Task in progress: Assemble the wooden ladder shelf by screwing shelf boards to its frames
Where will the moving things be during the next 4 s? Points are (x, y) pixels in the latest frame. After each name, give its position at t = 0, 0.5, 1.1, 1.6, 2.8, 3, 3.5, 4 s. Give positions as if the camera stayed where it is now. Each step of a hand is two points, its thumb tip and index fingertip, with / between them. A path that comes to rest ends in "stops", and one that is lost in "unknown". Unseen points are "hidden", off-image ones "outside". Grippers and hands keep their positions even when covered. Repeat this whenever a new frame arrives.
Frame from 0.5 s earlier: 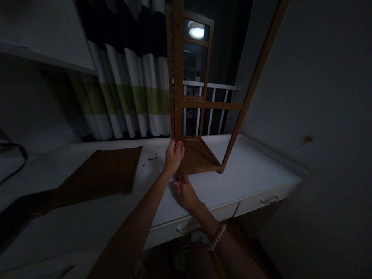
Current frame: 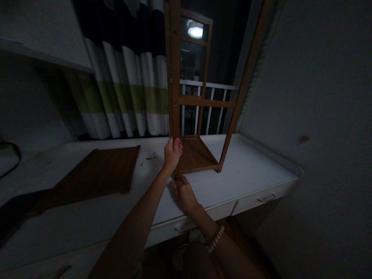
black L-shaped hex key: (176, 181) (175, 181) (173, 182) (173, 183) (174, 202) (171, 195) stops
right hand: (174, 184)/(170, 183) (173, 183)/(171, 187) (173, 181)/(170, 189) (171, 182)/(170, 189) (177, 202)/(176, 201) (175, 193)/(174, 191) (177, 176)/(179, 182) (177, 177)/(179, 183)

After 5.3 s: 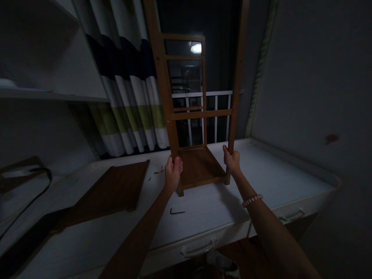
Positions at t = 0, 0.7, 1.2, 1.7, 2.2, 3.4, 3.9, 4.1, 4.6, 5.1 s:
small dark screw: (149, 179) (150, 178) (151, 177) hidden hidden (231, 182) stops
left hand: (180, 157)/(179, 161) (152, 182)/(156, 181) (153, 177)/(152, 178) (151, 178)/(152, 181) (157, 182)/(156, 181) (229, 184)/(234, 182) stops

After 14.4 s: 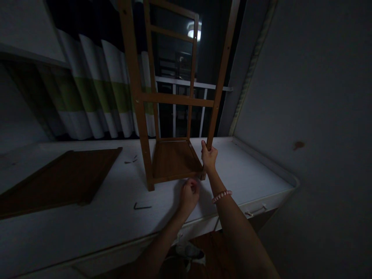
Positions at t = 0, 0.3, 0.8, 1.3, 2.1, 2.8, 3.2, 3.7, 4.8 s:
left hand: (196, 185)/(197, 180) (190, 184)/(186, 178) (188, 180)/(185, 177) (188, 181)/(185, 178) (148, 151)/(155, 153) (147, 152)/(154, 161) stops
right hand: (203, 141)/(203, 151) (203, 141)/(203, 151) (203, 141)/(203, 151) (203, 141)/(203, 151) (204, 141)/(203, 151) (186, 163)/(200, 153) (149, 186)/(154, 180) (151, 184)/(152, 181) (163, 207)/(156, 202)

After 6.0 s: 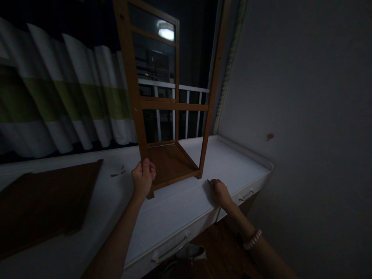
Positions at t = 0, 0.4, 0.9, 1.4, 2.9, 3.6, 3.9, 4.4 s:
black L-shaped hex key: (210, 183) (210, 181) (205, 178) stops
right hand: (214, 186)/(209, 186) (216, 184)/(212, 184) (209, 181)/(207, 181) (207, 180)/(206, 181) (205, 181)/(204, 175) (206, 181)/(205, 178) (207, 180)/(207, 178) (204, 179)/(205, 178)

